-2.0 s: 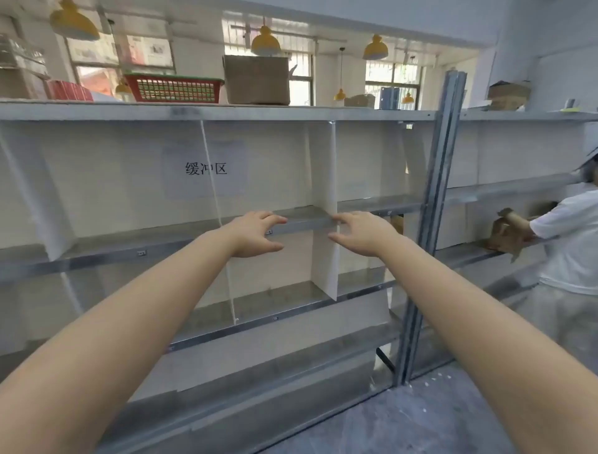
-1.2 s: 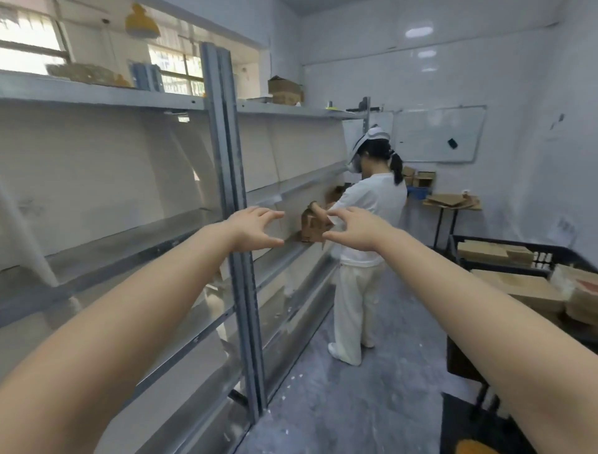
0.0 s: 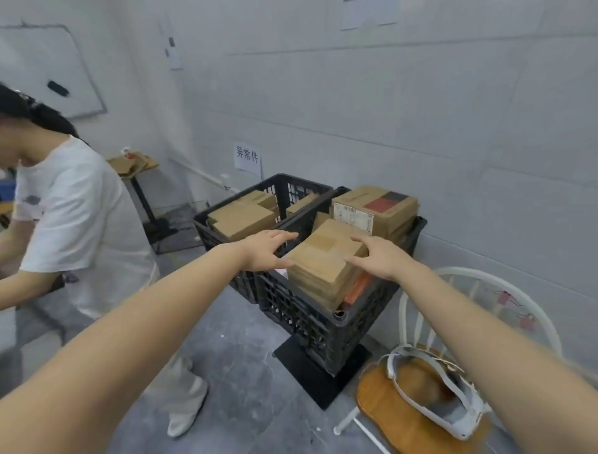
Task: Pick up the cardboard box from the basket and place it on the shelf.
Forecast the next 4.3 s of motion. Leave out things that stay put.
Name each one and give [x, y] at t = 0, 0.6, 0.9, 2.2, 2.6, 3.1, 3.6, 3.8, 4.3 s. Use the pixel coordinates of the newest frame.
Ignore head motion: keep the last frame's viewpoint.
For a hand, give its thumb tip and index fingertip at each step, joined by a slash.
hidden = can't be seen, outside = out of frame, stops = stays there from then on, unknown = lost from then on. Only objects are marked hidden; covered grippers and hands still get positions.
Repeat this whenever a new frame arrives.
brown cardboard box with white 5082 label: [327, 259] [327, 259] [326, 257] [332, 136] [326, 124] [340, 117] [351, 114] [347, 121] [335, 126]
left hand: [293, 262]/[296, 232] [301, 250]/[309, 230] [300, 254]/[312, 235] [289, 160]/[297, 120] [296, 144]/[301, 109] [309, 145]/[312, 101] [319, 135]/[323, 98] [309, 131]/[315, 88] [302, 127]/[314, 96]
right hand: [342, 255]/[351, 235] [335, 262]/[357, 253] [324, 262]/[352, 253] [336, 160]/[355, 142] [335, 139]/[342, 122] [331, 139]/[365, 123] [344, 146]/[388, 122] [365, 135]/[373, 121] [353, 143]/[381, 151]

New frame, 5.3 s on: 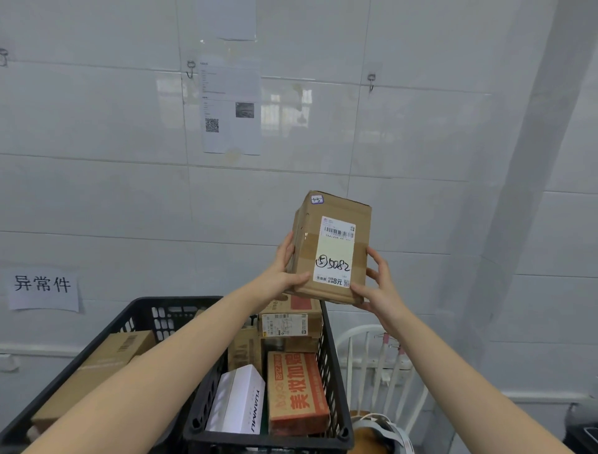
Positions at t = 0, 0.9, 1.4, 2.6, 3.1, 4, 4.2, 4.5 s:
brown cardboard box with white 5082 label: [332, 247] [409, 270] outside outside hidden hidden hidden hidden
left hand: [312, 274]/[295, 232] [384, 300]/[380, 257] [594, 326]/outside outside unknown
right hand: [347, 282]/[364, 249] [424, 316]/[437, 276] outside outside unknown

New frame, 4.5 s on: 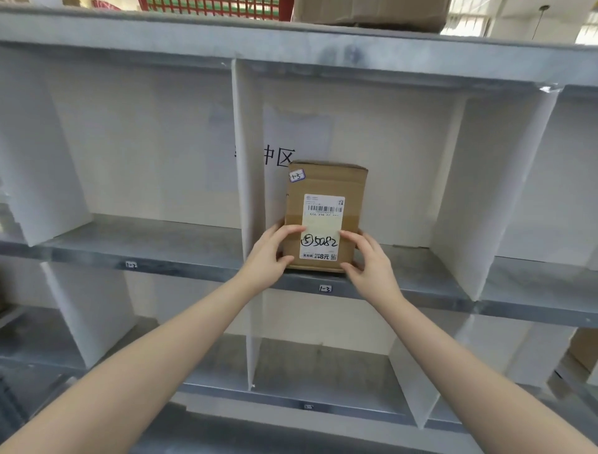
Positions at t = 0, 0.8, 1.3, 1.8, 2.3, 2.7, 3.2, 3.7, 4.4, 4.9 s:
left hand: [290, 257]/[306, 229] [298, 269]/[288, 239] [411, 346]/[404, 306] outside unknown
right hand: [346, 263]/[340, 232] [335, 267]/[339, 241] [457, 350]/[459, 310] outside unknown

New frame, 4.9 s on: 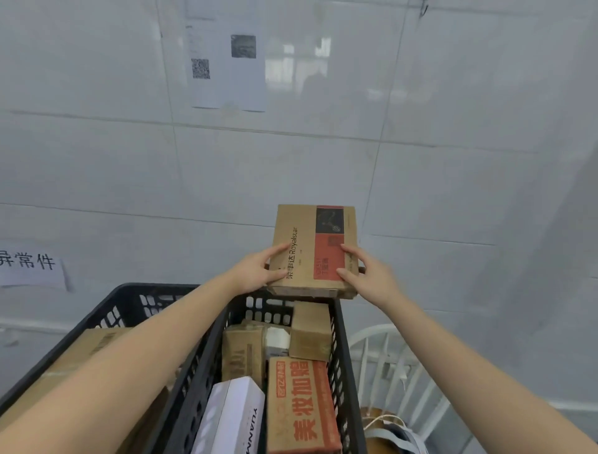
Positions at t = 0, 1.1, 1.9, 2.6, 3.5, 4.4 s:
Royalstar cardboard box with red and black panel: [315, 250] [326, 223] [322, 232] [329, 230] [334, 225] [433, 256]
left hand: [286, 271]/[290, 243] [333, 255]/[312, 214] [319, 257]/[317, 214] [308, 238]/[306, 213] [300, 252]/[294, 206] [406, 280]/[405, 237]
right hand: [338, 268]/[340, 246] [377, 243]/[380, 216] [354, 246]/[350, 222] [358, 257]/[366, 243] [365, 269]/[386, 237] [485, 315]/[511, 280]

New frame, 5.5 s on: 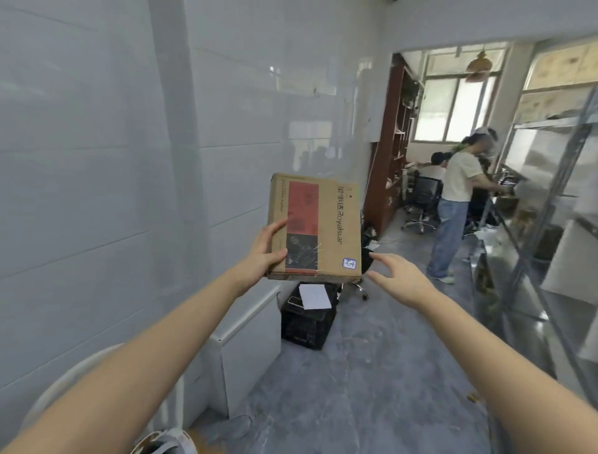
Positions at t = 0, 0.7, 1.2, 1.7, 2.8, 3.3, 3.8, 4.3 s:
Royalstar cardboard box with red and black panel: [315, 228] [442, 207] [468, 205] [497, 191] [571, 180] outside outside outside
left hand: [287, 247]/[289, 216] [417, 219]/[424, 201] [445, 212]/[453, 197] [476, 196]/[484, 184] [550, 186]/[563, 174] [585, 187]/[595, 174] [585, 200]/[596, 184] [573, 203]/[593, 191]
right hand: [367, 271]/[371, 252] [482, 251]/[491, 237] [502, 238]/[517, 231] [518, 217]/[532, 214] [574, 204]/[597, 203] [597, 203]/outside [593, 205]/outside [582, 213]/outside

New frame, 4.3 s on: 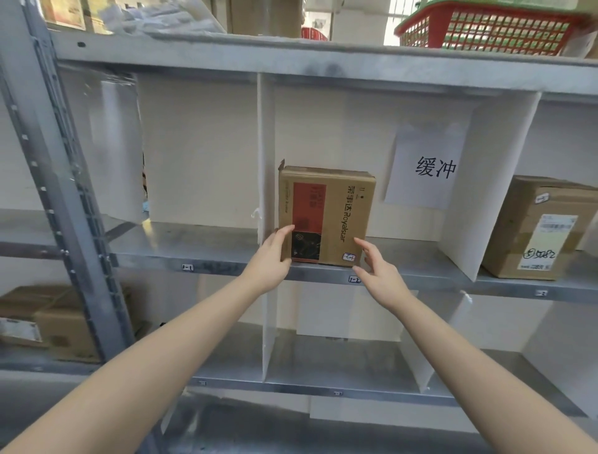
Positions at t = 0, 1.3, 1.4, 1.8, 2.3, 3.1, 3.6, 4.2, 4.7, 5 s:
left hand: [289, 256]/[294, 221] [519, 310]/[522, 282] [587, 325]/[591, 296] outside outside unknown
right hand: [356, 267]/[355, 238] [592, 336]/[595, 305] outside outside outside unknown

